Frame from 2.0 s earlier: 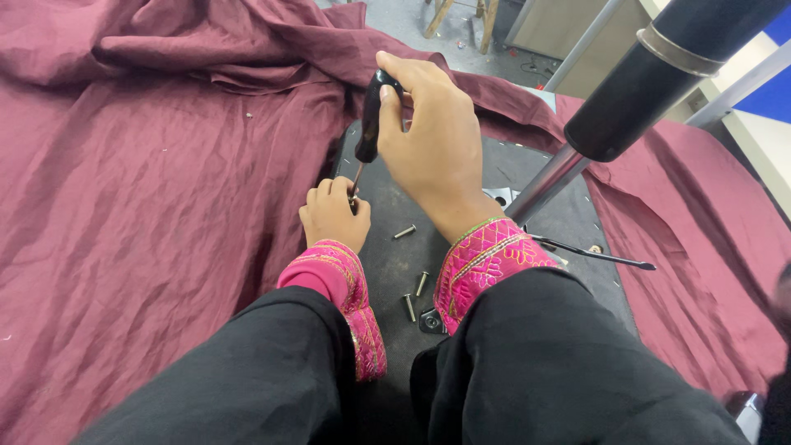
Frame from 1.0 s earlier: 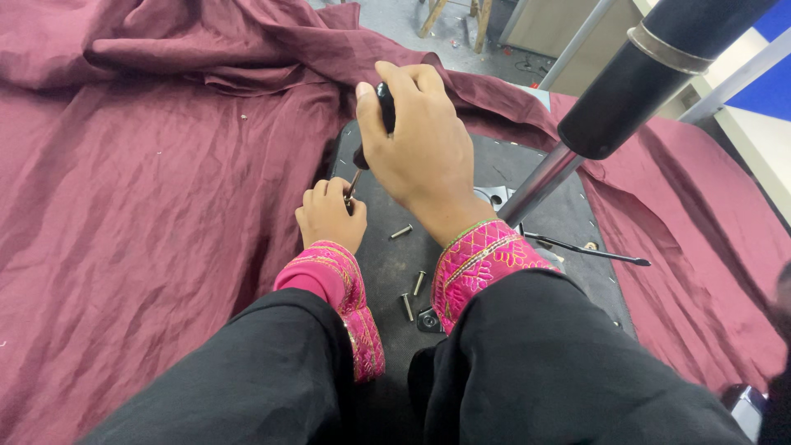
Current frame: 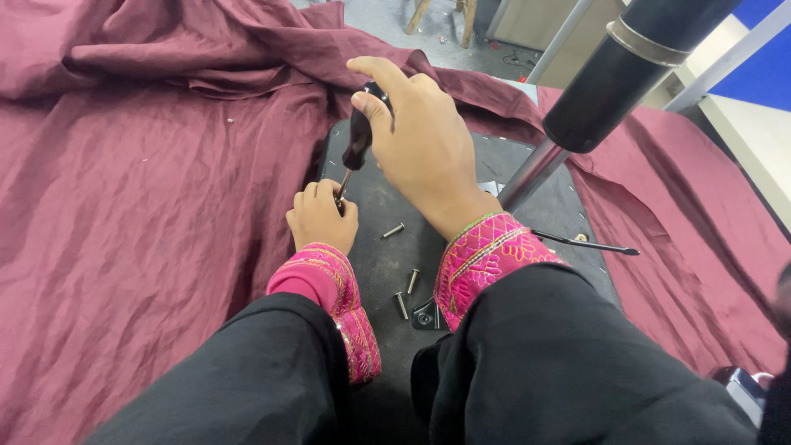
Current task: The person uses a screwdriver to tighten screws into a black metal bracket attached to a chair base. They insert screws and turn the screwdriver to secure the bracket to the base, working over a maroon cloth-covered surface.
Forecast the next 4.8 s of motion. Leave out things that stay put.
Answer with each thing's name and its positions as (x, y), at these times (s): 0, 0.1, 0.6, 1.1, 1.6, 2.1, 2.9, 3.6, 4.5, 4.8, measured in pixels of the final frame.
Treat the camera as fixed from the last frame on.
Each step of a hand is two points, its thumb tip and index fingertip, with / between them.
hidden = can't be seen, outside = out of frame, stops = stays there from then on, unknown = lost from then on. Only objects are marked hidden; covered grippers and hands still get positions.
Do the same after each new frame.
right hand: (358, 97)/(357, 65) (351, 99)/(358, 76) (366, 93)/(366, 53) (358, 86)/(367, 64) (364, 97)/(365, 51) (364, 85)/(371, 42) (373, 94)/(379, 62) (363, 87)/(365, 60) (367, 105)/(406, 112) (358, 103)/(404, 125)

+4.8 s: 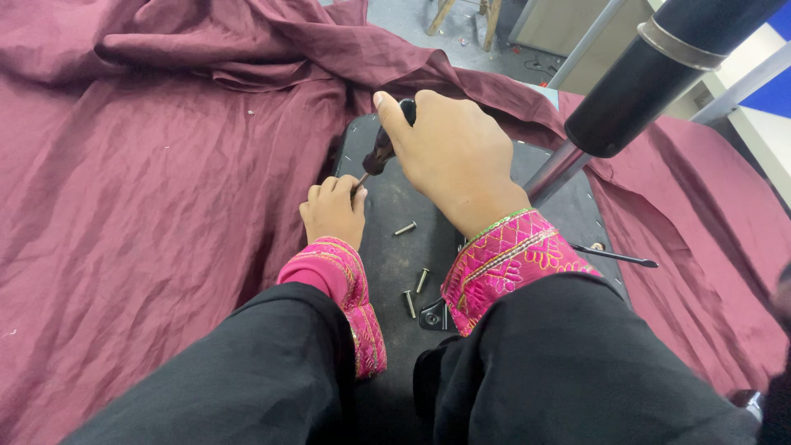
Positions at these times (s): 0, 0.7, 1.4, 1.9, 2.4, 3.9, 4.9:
black-handled screwdriver: (381, 151) (380, 150) (381, 160) (385, 152) (373, 155) (370, 162) (364, 153)
right hand: (379, 102)/(423, 126) (396, 93)/(415, 69) (401, 132)/(411, 131) (380, 100)/(408, 131) (378, 103)/(381, 88) (367, 98)/(407, 138) (363, 91)/(374, 96)

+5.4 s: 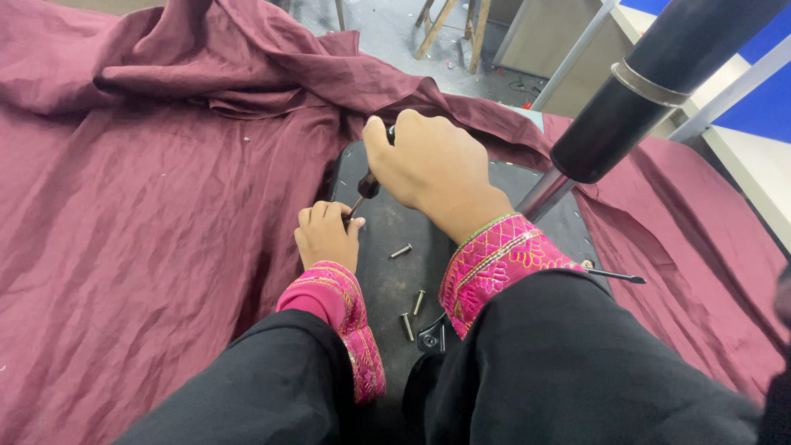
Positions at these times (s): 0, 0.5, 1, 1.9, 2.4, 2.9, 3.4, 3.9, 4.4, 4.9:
right hand: (378, 127)/(408, 146) (368, 131)/(384, 133) (375, 150)/(390, 151) (370, 138)/(391, 134) (355, 132)/(368, 141) (371, 132)/(381, 131) (382, 143)/(394, 136) (372, 135)/(388, 142) (391, 141)/(427, 153) (384, 133)/(416, 146)

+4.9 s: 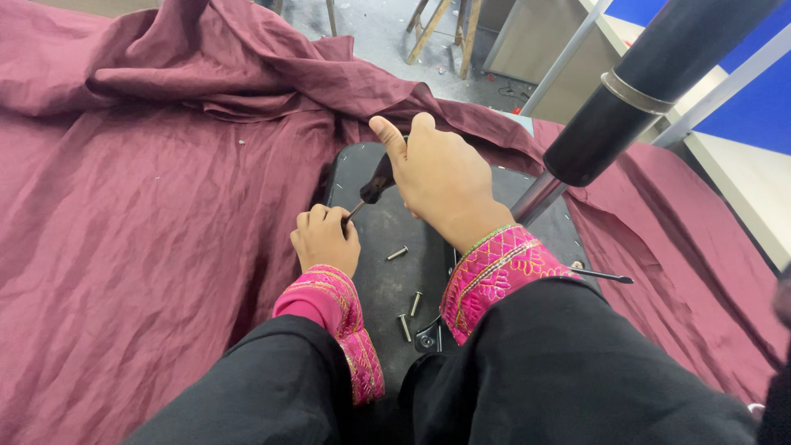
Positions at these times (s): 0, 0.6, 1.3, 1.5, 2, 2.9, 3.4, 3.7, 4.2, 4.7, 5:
black-handled screwdriver: (377, 184) (350, 185) (355, 189) (356, 186) (354, 191) (357, 191) (355, 195) (353, 193) (360, 189) (363, 189) (358, 195)
right hand: (384, 134)/(416, 147) (354, 139)/(382, 141) (356, 137)/(382, 139) (358, 137)/(384, 139) (361, 138)/(385, 140) (365, 145)/(385, 145) (363, 146)/(382, 146) (359, 147)/(377, 147) (362, 147)/(379, 148) (366, 149)/(380, 149) (366, 152)/(381, 152)

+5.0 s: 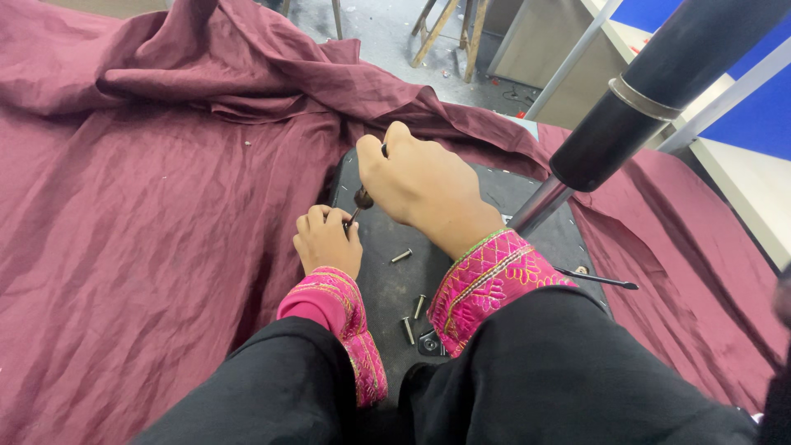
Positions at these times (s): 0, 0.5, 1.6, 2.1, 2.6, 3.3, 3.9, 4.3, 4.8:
right hand: (373, 154)/(387, 154) (365, 153)/(376, 152) (367, 154)/(374, 152) (360, 155)/(364, 148) (361, 155)/(367, 145) (370, 161)/(386, 157) (352, 161)/(373, 154) (382, 163)/(406, 155) (378, 144)/(412, 155)

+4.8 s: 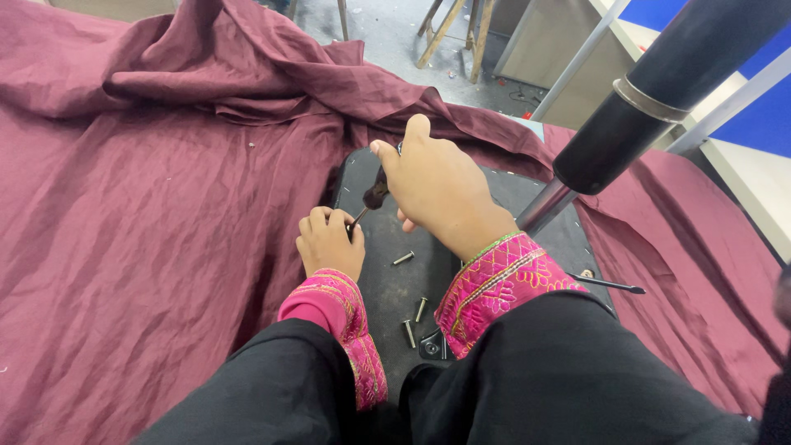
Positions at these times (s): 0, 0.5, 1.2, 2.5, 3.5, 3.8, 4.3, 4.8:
black-handled screwdriver: (376, 194) (368, 198) (379, 187) (391, 146) (377, 149) (387, 149) (382, 142) (398, 143)
left hand: (358, 229)/(349, 224) (358, 228)/(349, 225) (387, 193)/(378, 175) (407, 143)/(396, 149) (407, 153)/(406, 150) (411, 154)/(392, 130) (396, 138)/(392, 140) (422, 152)/(416, 157)
right hand: (378, 148)/(413, 158) (367, 156)/(389, 151) (375, 145)/(405, 144) (376, 147)/(386, 121) (380, 149)/(367, 117) (381, 149)/(377, 120) (370, 149)/(370, 118) (379, 145)/(396, 120)

